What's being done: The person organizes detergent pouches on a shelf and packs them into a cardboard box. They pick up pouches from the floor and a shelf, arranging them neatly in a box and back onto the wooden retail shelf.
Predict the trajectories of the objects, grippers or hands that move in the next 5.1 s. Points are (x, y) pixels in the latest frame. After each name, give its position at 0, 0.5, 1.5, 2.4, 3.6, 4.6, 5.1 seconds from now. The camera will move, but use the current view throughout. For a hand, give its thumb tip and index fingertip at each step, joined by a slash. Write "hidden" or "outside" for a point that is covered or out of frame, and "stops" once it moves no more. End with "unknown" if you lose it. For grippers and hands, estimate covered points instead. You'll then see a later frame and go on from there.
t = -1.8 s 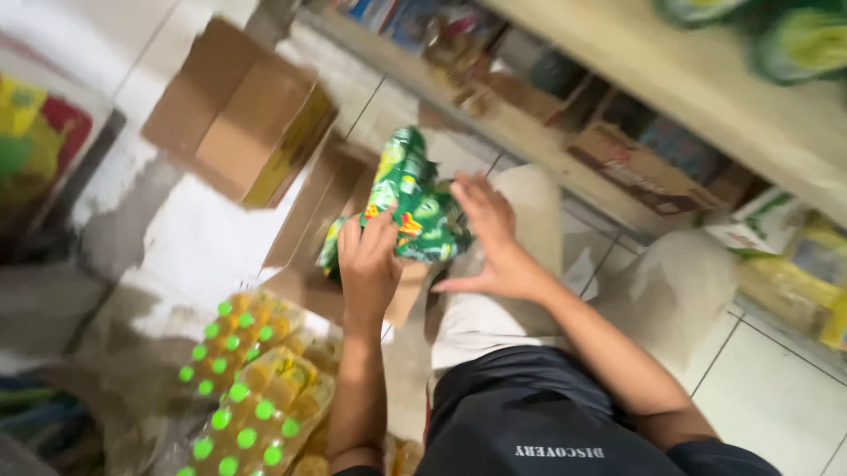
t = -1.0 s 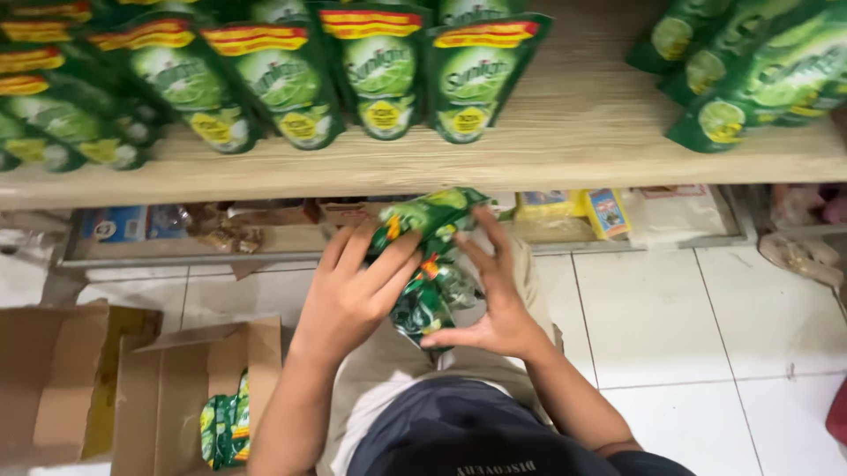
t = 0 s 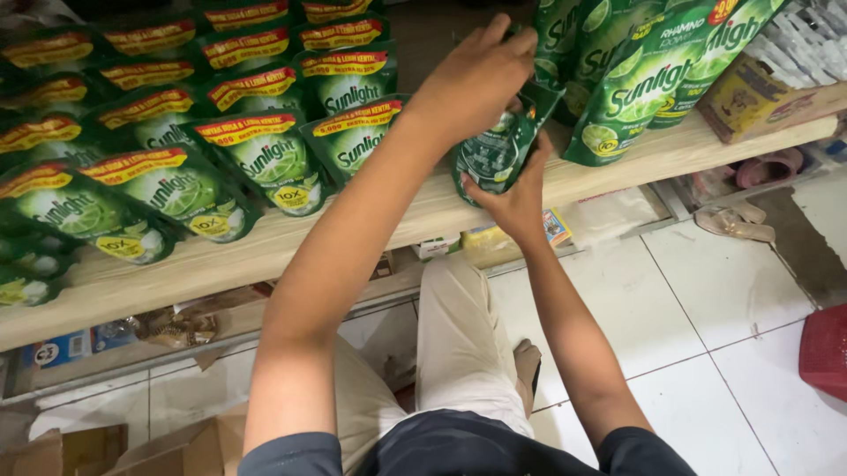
green Sunlight detergent pouch: (527, 59) (503, 103) (427, 241) (439, 222) (447, 172) (444, 102) (458, 91)
green Sunlight detergent pouch: (496, 148) (517, 126) (523, 97) stops
green Sunlight detergent pouch: (540, 103) (555, 88) (551, 80) stops
right hand: (463, 180)/(529, 123) (485, 159)/(553, 113) (493, 220)/(500, 188) (478, 222)/(482, 220) (480, 124)/(480, 118) (471, 93)/(477, 49) (439, 141)/(478, 113)

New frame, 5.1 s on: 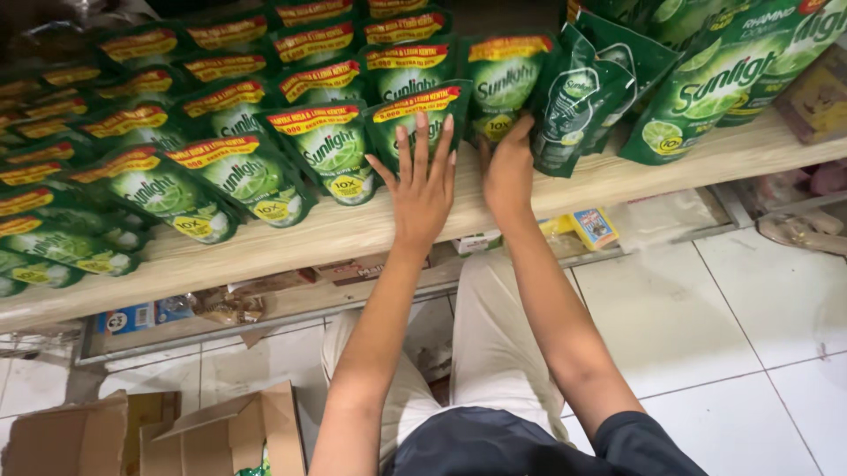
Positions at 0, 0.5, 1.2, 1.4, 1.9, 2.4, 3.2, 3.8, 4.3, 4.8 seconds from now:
green Sunlight detergent pouch: (504, 86) (484, 36) (475, 54) (475, 54) (475, 54) (475, 54) (475, 54) hidden hidden hidden
green Sunlight detergent pouch: (572, 103) (572, 103) (572, 103) (572, 103) (552, 128) (531, 156) (528, 142) (488, 52) (484, 61) (484, 61)
green Sunlight detergent pouch: (622, 77) (622, 77) (622, 77) (622, 77) (622, 77) (622, 77) (622, 77) (622, 77) (603, 75) (574, 101)
left hand: (451, 155)/(448, 123) (449, 157)/(446, 125) (446, 157)/(442, 124) (447, 159)/(443, 129) (516, 186)/(490, 135) (520, 126)/(527, 108) (493, 152)/(486, 116) (457, 189)/(456, 163) (451, 191)/(448, 161) (450, 190)/(444, 160)
right hand: (481, 136)/(523, 107) (471, 95)/(492, 77) (492, 128)/(513, 101) (546, 149)/(595, 138) (516, 169)/(557, 150) (589, 111)/(595, 89) (498, 184)/(553, 142) (473, 114)/(508, 82) (560, 124)/(631, 117) (539, 143)/(584, 139)

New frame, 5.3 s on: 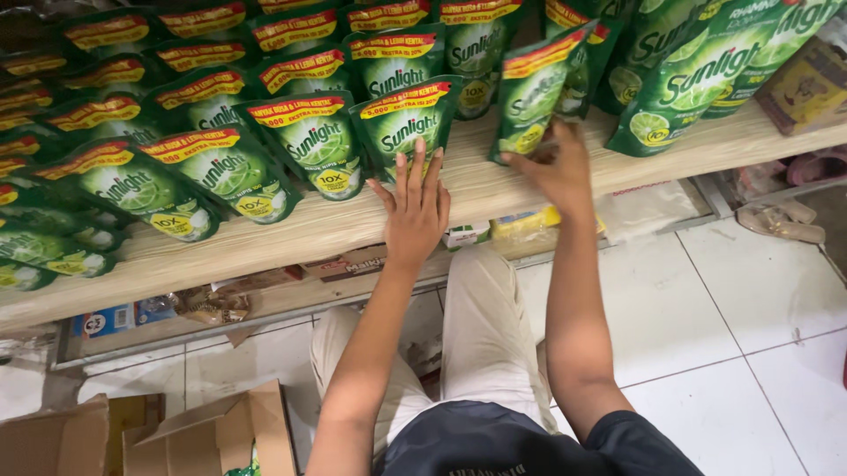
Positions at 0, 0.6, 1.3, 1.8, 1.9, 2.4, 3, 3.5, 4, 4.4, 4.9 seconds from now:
green Sunlight detergent pouch: (536, 93) (474, 72) stops
green Sunlight detergent pouch: (585, 59) (585, 59) (524, 113) (489, 115) (492, 121) (500, 146) stops
green Sunlight detergent pouch: hidden hidden hidden hidden hidden outside outside outside outside outside (193, 437)
green Sunlight detergent pouch: hidden hidden hidden hidden hidden hidden hidden hidden hidden outside (273, 421)
left hand: (440, 182)/(436, 151) (439, 181)/(436, 151) (441, 181)/(438, 150) (439, 191)/(434, 154) (438, 199)/(434, 163) (319, 372)/(280, 358) outside outside outside outside (223, 427)/(221, 403)
right hand: (505, 158)/(537, 113) (528, 117)/(567, 98) (551, 100)/(552, 90) (513, 119)/(537, 104) (522, 125)/(557, 110) (419, 218)/(441, 204) (268, 475)/(229, 470) (271, 454)/(240, 449) (260, 454)/(246, 455) (259, 449)/(240, 446) (300, 400)/(288, 355)

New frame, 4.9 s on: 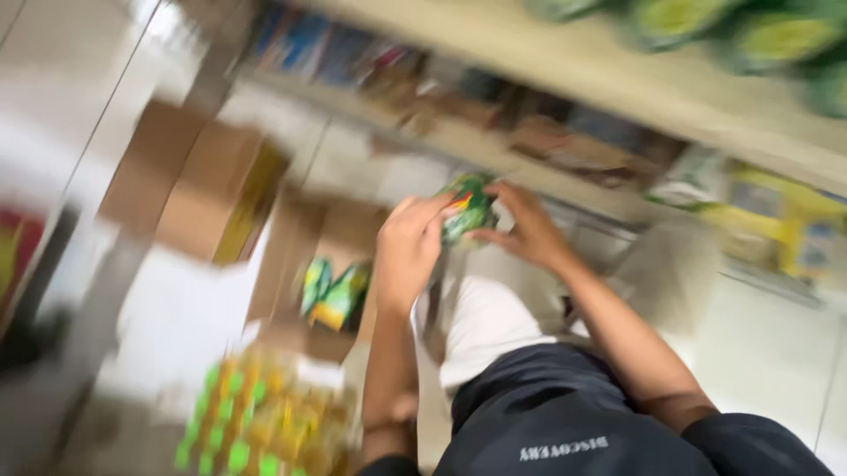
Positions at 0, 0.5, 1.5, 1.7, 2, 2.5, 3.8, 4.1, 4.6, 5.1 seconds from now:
green Sunlight detergent pouch: (466, 209) (752, 230) outside outside outside outside (830, 66) (828, 47) (804, 36) (816, 37)
green Sunlight detergent pouch: (434, 241) (732, 202) (641, 207) (697, 239) (682, 213) (672, 208) (622, 199) (624, 215) stops
left hand: (438, 217)/(453, 195) (692, 196)/(741, 171) (696, 139)/(703, 95) (737, 130)/(724, 125) (766, 105)/(755, 95) (743, 86)/(734, 95) (695, 120)/(682, 77) (692, 148)/(687, 109) (693, 158)/(689, 123) (691, 148)/(692, 116)
right hand: (471, 239)/(483, 192) (609, 246)/(672, 228) (744, 185)/(817, 165) (702, 187)/(790, 135) (700, 209)/(791, 137) (755, 189)/(819, 146) (704, 114)/(831, 84) (711, 97)/(832, 65) (706, 81)/(807, 64) (696, 105)/(812, 77)

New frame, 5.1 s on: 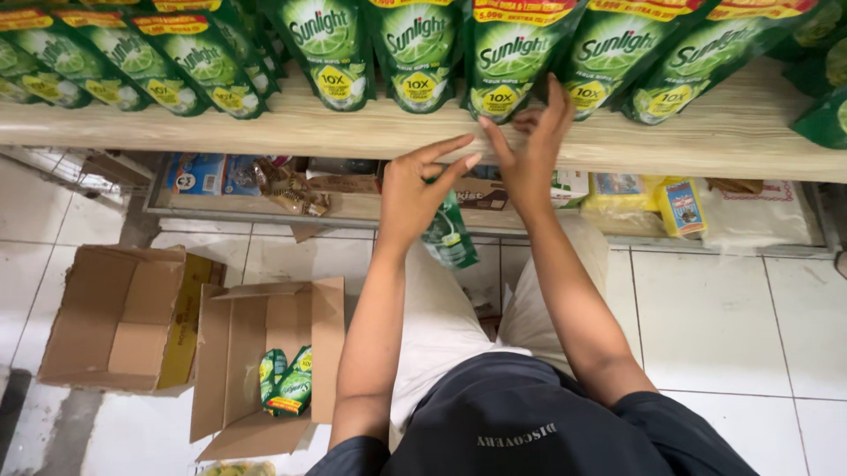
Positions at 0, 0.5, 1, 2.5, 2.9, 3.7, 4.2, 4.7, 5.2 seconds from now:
green Sunlight detergent pouch: (450, 234) (482, 214) (615, 73) (620, 67) (618, 45) (612, 43) (607, 43) hidden hidden
left hand: (473, 162)/(468, 135) (519, 173)/(509, 112) (551, 153)/(539, 95) (576, 114)/(555, 75) (577, 91)/(559, 51) (521, 88)/(524, 35) (521, 104)/(521, 49) (390, 300)/(367, 267) (304, 368)/(270, 373)
right hand: (486, 122)/(554, 78) (500, 204)/(493, 206) (635, 106)/(631, 103) (577, 134)/(660, 79) (579, 104)/(662, 58) (566, 105)/(645, 54) (562, 110)/(643, 66) (380, 244)/(374, 210) (341, 362)/(302, 355)

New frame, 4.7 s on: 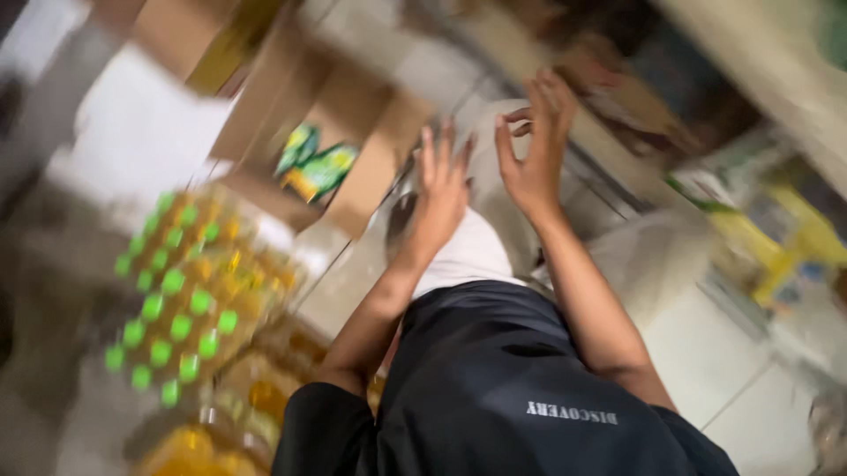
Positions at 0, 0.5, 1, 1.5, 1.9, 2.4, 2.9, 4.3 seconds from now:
green Sunlight detergent pouch: (324, 172) (324, 172) (341, 187) (425, 165) (573, 139) outside outside outside
left hand: (465, 182)/(469, 135) (336, 190)/(304, 175) (347, 204)/(346, 182) (408, 154)/(427, 130) (560, 140)/(560, 121) outside outside outside
right hand: (502, 120)/(530, 77) (377, 208)/(347, 179) (394, 204)/(377, 168) (434, 163)/(439, 139) (600, 148)/(612, 132) (812, 242)/outside outside outside

